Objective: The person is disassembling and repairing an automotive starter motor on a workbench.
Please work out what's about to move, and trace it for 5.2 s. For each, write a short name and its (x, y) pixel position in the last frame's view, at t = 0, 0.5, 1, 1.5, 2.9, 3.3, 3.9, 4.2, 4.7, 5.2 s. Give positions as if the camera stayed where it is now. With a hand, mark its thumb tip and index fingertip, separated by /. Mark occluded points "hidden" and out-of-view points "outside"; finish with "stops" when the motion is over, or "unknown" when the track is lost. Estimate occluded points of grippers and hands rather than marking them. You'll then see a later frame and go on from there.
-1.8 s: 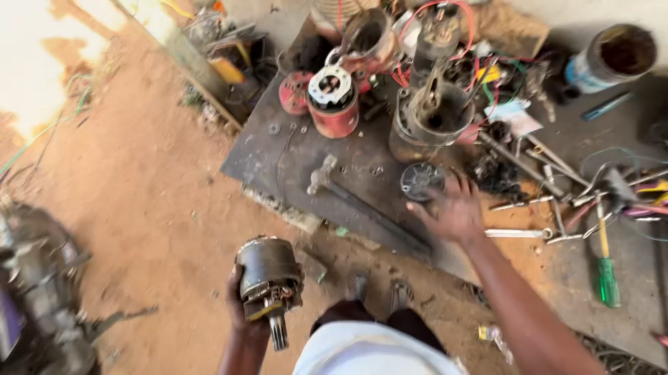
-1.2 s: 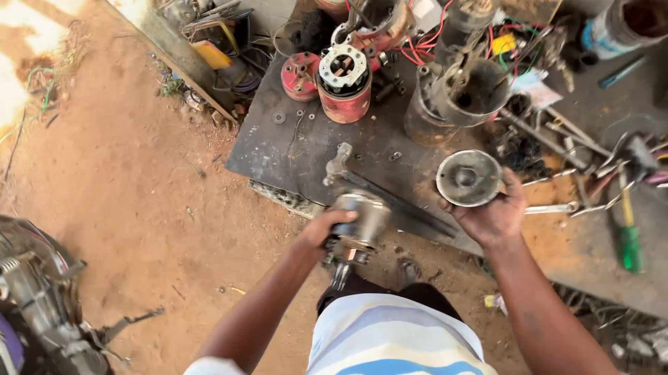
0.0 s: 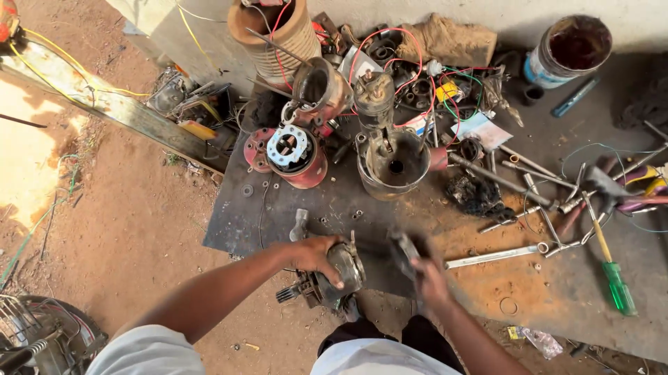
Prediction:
cylindrical metal motor body with splined shaft: (336, 275) (367, 266) (356, 263) (357, 263) (369, 269) (366, 264) (367, 271) (375, 260) (381, 253) (385, 245)
round metal end cap: (405, 253) (420, 271) (380, 272) (379, 271) (385, 274) (383, 270) (384, 275) (389, 264) (394, 254) (400, 247)
ball-peen hammer with dark handle: (367, 248) (367, 248) (367, 248) (367, 248) (367, 248) (367, 248) (367, 248) (326, 219) (463, 301) (432, 337)
left hand: (338, 288)/(348, 249) (356, 298)/(384, 243) (340, 293)/(373, 241) (342, 293)/(375, 238) (356, 300)/(395, 243) (356, 295)/(393, 238) (358, 296)/(379, 245) (367, 287)/(383, 242) (389, 282)/(391, 227) (380, 280)/(403, 216)
right hand: (412, 261)/(424, 235) (433, 288)/(427, 240) (374, 304)/(388, 242) (375, 305)/(381, 246) (370, 281)/(400, 254) (361, 295)/(389, 241) (357, 238)/(332, 212) (336, 221)/(326, 213) (441, 271)/(446, 258) (449, 305)/(437, 306)

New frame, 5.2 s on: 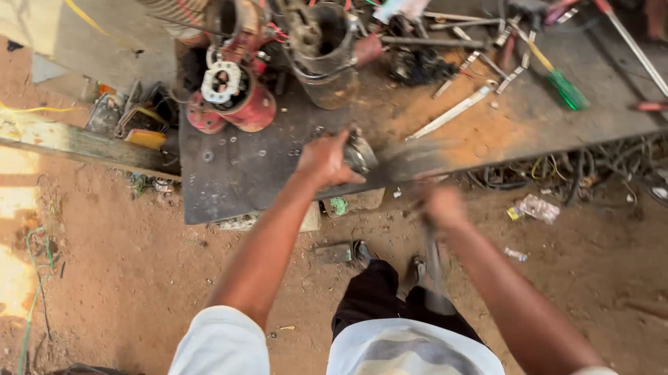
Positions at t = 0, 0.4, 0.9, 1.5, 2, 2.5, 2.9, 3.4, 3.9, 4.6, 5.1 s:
cylindrical metal motor body with splined shaft: (349, 156) (344, 158) (340, 161) (346, 157) (343, 164) (346, 171) (332, 166) (332, 164) (328, 161) (284, 159) (281, 159)
round metal end cap: (362, 151) (356, 155) (352, 159) (357, 155) (357, 155) (362, 161) (351, 149) (351, 147) (329, 138) (272, 147) (270, 145)
ball-peen hammer with dark handle: (430, 224) (427, 213) (407, 223) (412, 225) (468, 192) (487, 169) (490, 169) (493, 162) (494, 164) (500, 166) (506, 166)
left hand: (358, 189)/(353, 123) (358, 185)/(343, 123) (346, 191)/(345, 127) (351, 187)/(352, 126) (353, 180)/(338, 121) (354, 192)/(358, 130) (350, 169)/(343, 127) (349, 174)/(342, 129) (343, 162)/(323, 126) (299, 162)/(248, 139) (300, 161)/(250, 135)
right hand: (433, 192)/(424, 199) (434, 165)/(420, 175) (397, 182)/(394, 191) (420, 183)/(409, 194) (447, 165)/(460, 160) (462, 147)/(478, 142) (468, 143)/(471, 145) (477, 139)/(477, 139) (480, 139)/(478, 137) (484, 145)/(480, 140) (484, 139)/(481, 142)

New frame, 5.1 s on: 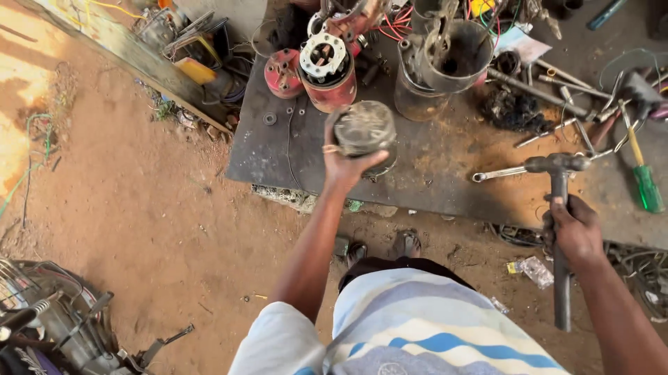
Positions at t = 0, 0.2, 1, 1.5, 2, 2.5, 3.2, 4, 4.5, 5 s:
cylindrical metal motor body with splined shaft: (368, 144) (361, 139) (331, 124) (305, 121) (281, 127) (279, 107) (316, 133) (325, 122) (326, 140) (303, 128)
round metal end cap: (364, 126) (344, 114) (309, 94) (279, 95) (250, 108) (242, 107) (295, 108) (306, 95) (305, 114) (275, 122)
ball-peen hammer with dark handle: (561, 234) (600, 186) (485, 151) (495, 119) (477, 139) (537, 142) (550, 127) (407, 146) (435, 161) (504, 151)
left hand: (387, 153)/(348, 107) (362, 146)/(330, 97) (313, 118)/(321, 88) (286, 129)/(292, 92) (238, 127)/(268, 83) (282, 146)/(286, 117) (290, 129)/(307, 116) (304, 121)/(318, 106) (296, 120)/(314, 113) (281, 143)/(295, 115)
right hand: (555, 202)/(547, 202) (644, 172)/(597, 179) (472, 138)/(494, 136) (488, 112)/(480, 119) (478, 116)/(465, 130) (552, 103)/(526, 133) (580, 84)/(544, 101) (390, 139)/(402, 129) (409, 136)/(418, 134) (507, 122)/(493, 142)

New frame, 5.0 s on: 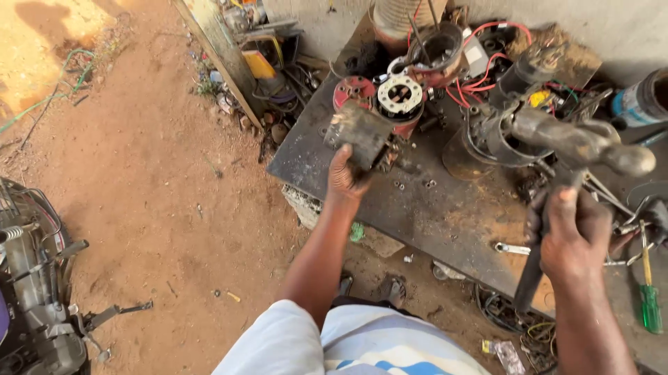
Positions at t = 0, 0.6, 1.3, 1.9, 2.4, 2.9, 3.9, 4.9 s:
cylindrical metal motor body with splined shaft: (364, 139) (370, 128) (375, 127) (374, 116) (408, 155) (429, 189) (429, 175) (482, 145)
round metal end cap: (342, 125) (355, 101) (361, 100) (354, 93) (400, 129) (440, 174) (431, 154) (522, 137)
ball-peen hammer with dark handle: (553, 214) (478, 189) (587, 181) (527, 264) (522, 220) (538, 257) hidden hidden
left hand: (344, 144)/(358, 126) (355, 129)/(363, 109) (356, 116)/(366, 104) (329, 106)/(384, 93) (405, 154)/(391, 122) (426, 197)/(406, 163) (418, 171)/(425, 174) (481, 188)/(466, 94)
right hand: (566, 188)/(543, 204) (476, 166)/(470, 186) (533, 154)/(521, 159) (502, 243)/(515, 253) (505, 191)/(506, 182) (447, 165)/(430, 174) (441, 152)/(429, 162) (571, 123)/(485, 106)

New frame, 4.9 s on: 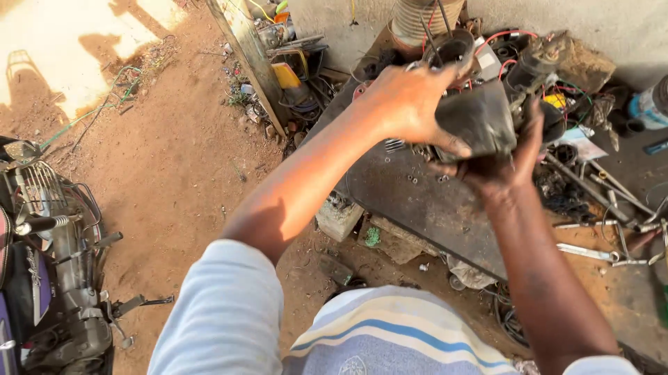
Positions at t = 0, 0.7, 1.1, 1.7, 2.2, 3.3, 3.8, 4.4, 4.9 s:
cylindrical metal motor body with splined shaft: (467, 125) (402, 137) (383, 144) (386, 145) (370, 135) (350, 124) (403, 134) (374, 125) (370, 165)
round metal end cap: (501, 117) (395, 109) (377, 117) (381, 117) (364, 110) (341, 90) (359, 77) (374, 100) (377, 146)
ball-peen hammer with dark handle: hidden (537, 275) (538, 262) (616, 220) (588, 187) (552, 293) (560, 283) (566, 298) (549, 308)
left hand: (463, 161)/(453, 82) (358, 118)/(428, 115) (341, 128)/(401, 121) (351, 116)/(382, 116) (338, 112)/(371, 105) (305, 117)/(373, 89) (326, 119)/(352, 90) (382, 124)/(351, 92) (394, 157)/(356, 130)
right hand: (540, 99)/(471, 93) (512, 263)/(547, 262) (523, 257)/(533, 270) (556, 177)/(548, 180) (585, 154)/(550, 161) (547, 291)/(569, 295) (551, 276)/(578, 275) (551, 298)/(578, 293) (530, 284)/(565, 282)

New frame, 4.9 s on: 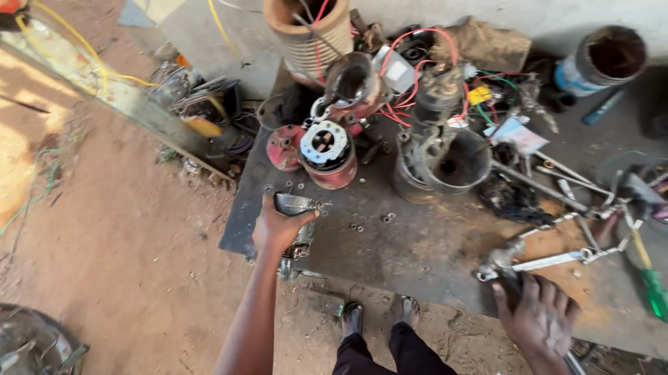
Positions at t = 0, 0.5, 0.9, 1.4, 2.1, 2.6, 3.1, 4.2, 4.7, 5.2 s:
cylindrical metal motor body with splined shaft: (295, 229) (307, 210) (305, 218) stops
round metal end cap: (296, 205) (310, 188) (309, 197) stops
ball-peen hammer with dark handle: (527, 304) (522, 291) (549, 291) (559, 321) (561, 306) (523, 282) stops
starter drive housing with solenoid: (443, 151) (443, 151) (443, 151) (443, 151) (428, 153) (421, 155) (406, 171) hidden (413, 186) (446, 148)
left hand: (316, 213)/(272, 192) (327, 206)/(285, 178) (324, 179)/(286, 139) (364, 173)/(350, 113) (401, 125)/(388, 115) (416, 150)/(398, 126) (401, 170)/(377, 151) unknown
right hand: (499, 288)/(534, 274) (507, 284)/(525, 263) (522, 280)/(538, 259) (509, 285)/(543, 275) (525, 277)/(548, 257) (600, 194)/(616, 188) (611, 77)/(622, 49) (599, 71)/(592, 71) (532, 103)/(527, 100) unknown

